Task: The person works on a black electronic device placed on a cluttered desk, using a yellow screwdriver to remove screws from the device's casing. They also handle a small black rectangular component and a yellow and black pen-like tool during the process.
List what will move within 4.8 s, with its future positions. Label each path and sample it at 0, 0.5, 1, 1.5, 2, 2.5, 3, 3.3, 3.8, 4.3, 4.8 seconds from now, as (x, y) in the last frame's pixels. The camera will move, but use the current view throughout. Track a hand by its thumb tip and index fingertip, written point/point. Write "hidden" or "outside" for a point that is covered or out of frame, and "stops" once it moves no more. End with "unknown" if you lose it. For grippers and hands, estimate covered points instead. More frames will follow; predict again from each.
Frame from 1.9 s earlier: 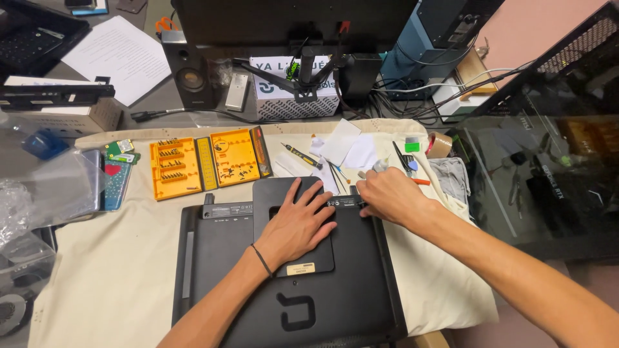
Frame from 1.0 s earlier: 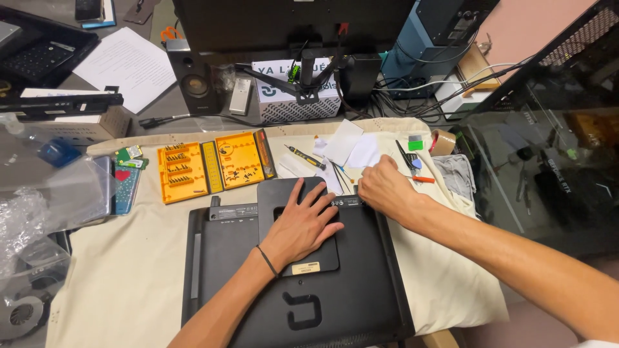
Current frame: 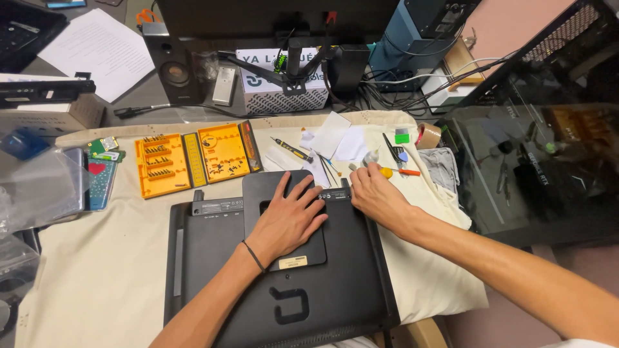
yellow-handled screwdriver: (385, 172) (385, 174) (376, 181) (386, 185) (315, 195) (297, 200) (318, 199) (317, 203) (292, 199) hidden hidden
left hand: (327, 217)/(319, 206) (326, 217)/(320, 206) (326, 217)/(320, 206) (325, 212)/(323, 196) (276, 197)/(277, 189) (198, 175)/(195, 166) (245, 206)/(239, 189) (245, 185)/(246, 175) (242, 184)/(244, 177) (243, 184)/(244, 176) (247, 187)/(245, 173)
right hand: (362, 190)/(365, 186) (360, 194)/(364, 191) (386, 185)/(385, 183) (378, 187)/(377, 180) (310, 199)/(307, 195) (302, 207)/(302, 203) (326, 216)/(312, 193) (314, 213)/(318, 192) (289, 203)/(294, 191) (265, 204)/(280, 201) (289, 206)/(287, 206)

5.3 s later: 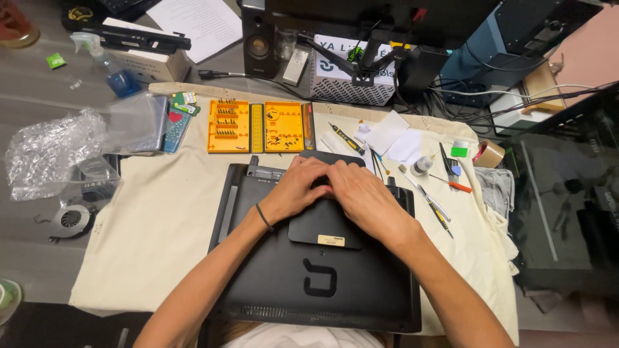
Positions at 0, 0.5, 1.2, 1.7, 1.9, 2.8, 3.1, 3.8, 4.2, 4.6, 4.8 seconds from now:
yellow-handled screwdriver: hidden (334, 179) (335, 183) (360, 195) (363, 198) (377, 235) (393, 237) (384, 220) (377, 219) (352, 197) (349, 200)
left hand: (331, 190)/(330, 186) (328, 190)/(332, 180) (328, 189)/(335, 157) (305, 158)/(309, 155) (305, 159)/(308, 155) (313, 221)/(313, 219) (314, 221)/(306, 218) (316, 218)/(305, 215) (312, 214)/(299, 212) (295, 198)/(292, 208) (280, 200)/(279, 203)
right hand: (332, 187)/(337, 187) (335, 187)/(330, 186) (331, 190)/(336, 182) (358, 201)/(369, 190) (362, 205)/(373, 193) (392, 239)/(401, 229) (408, 242)/(420, 233) (395, 226)/(408, 219) (383, 228)/(400, 218) (349, 204)/(360, 193) (347, 207)/(357, 195)

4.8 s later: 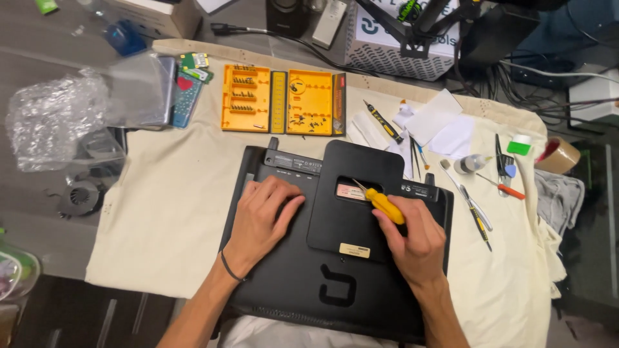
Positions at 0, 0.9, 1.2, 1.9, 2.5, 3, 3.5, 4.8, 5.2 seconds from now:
yellow-handled screwdriver: (381, 203) (398, 251) (376, 217) (292, 151) (280, 147) (265, 145) hidden hidden hidden
left hand: (301, 195)/(299, 197) (272, 138)/(280, 131) (245, 148)/(255, 137) (239, 148)/(257, 136) (231, 147)/(252, 135) (271, 156)/(273, 153) (268, 153)/(265, 154) (269, 148)/(272, 148) (275, 146)/(269, 146)
right hand: (378, 210)/(392, 199) (402, 269)/(425, 258) (389, 234)/(406, 210) (289, 155)/(300, 140) (262, 159)/(294, 148) (251, 155)/(270, 148) (251, 171)/(247, 154) (267, 155)/(258, 145) (261, 139)/(263, 124)

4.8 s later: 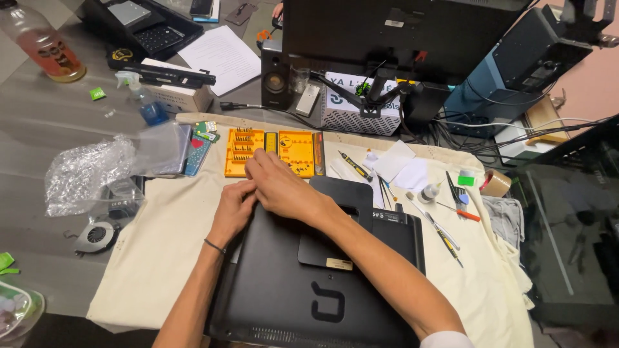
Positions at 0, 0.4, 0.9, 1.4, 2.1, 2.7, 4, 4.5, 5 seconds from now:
yellow-handled screwdriver: hidden hidden hidden hidden hidden hidden (285, 171) (285, 180) (290, 184)
left hand: (261, 193)/(263, 192) (266, 189)/(261, 189) (261, 189)/(257, 190) (262, 188)/(261, 189) (269, 188)/(262, 188) (266, 190)/(260, 188) (265, 203)/(259, 191) (271, 210)/(261, 190) (272, 212)/(267, 195)
right hand: (260, 188)/(253, 180) (256, 176)/(257, 165) (247, 187)/(248, 179) (255, 186)/(253, 179) (254, 174)/(261, 167) (257, 178)/(256, 168) (277, 170)/(285, 162) (281, 181)/(285, 170) (285, 185)/(290, 177)

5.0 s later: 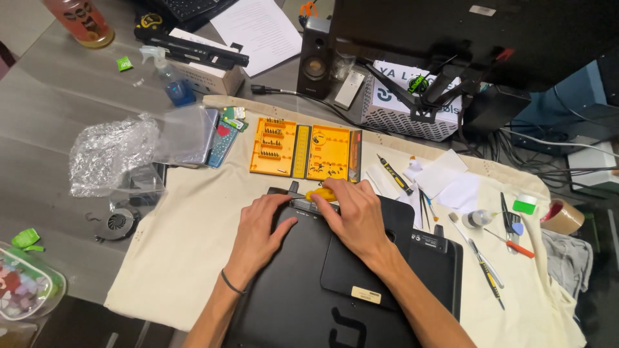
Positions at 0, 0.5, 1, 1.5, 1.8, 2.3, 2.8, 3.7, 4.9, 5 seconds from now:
yellow-handled screwdriver: (320, 195) (339, 209) (425, 175) (422, 146) (391, 246) (373, 285) (377, 284) (352, 288) (394, 310) (390, 310)
left hand: (296, 219)/(292, 199) (300, 210)/(302, 203) (317, 218)/(320, 212) (310, 215)/(311, 206) (312, 199)/(313, 194) (316, 186)/(312, 187) (299, 204)/(303, 194) (260, 293)/(260, 264) (338, 315)/(343, 284) (340, 313)/(346, 285)
right hand: (314, 196)/(321, 187) (334, 208)/(346, 201) (416, 181)/(438, 183) (425, 146)/(430, 155) (395, 252)/(405, 248) (373, 295)/(386, 290) (374, 291)/(393, 284) (352, 294)/(392, 298) (382, 306)/(425, 315) (377, 306)/(419, 312)

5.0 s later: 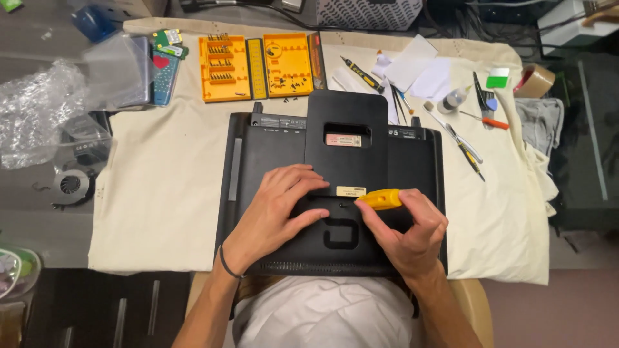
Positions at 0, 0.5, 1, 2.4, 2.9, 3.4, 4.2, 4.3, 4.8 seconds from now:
yellow-handled screwdriver: (375, 200) (359, 210) (370, 200) (351, 209) (355, 201) (349, 201) (352, 203) (358, 211) (354, 204)
left hand: (327, 215)/(328, 188) (324, 225)/(326, 199) (311, 215)/(325, 199) (341, 210)/(343, 204) (346, 202)/(344, 197) (350, 202)/(342, 198) (346, 206)/(343, 201) (349, 206)/(342, 199) (350, 200)/(337, 195)
right hand: (362, 202)/(403, 192) (350, 208)/(377, 206) (361, 201)/(384, 201) (343, 214)/(355, 209) (349, 212)/(360, 191) (345, 203)/(353, 189) (347, 204)/(332, 183) (342, 202)/(332, 180) (338, 199)/(332, 178)

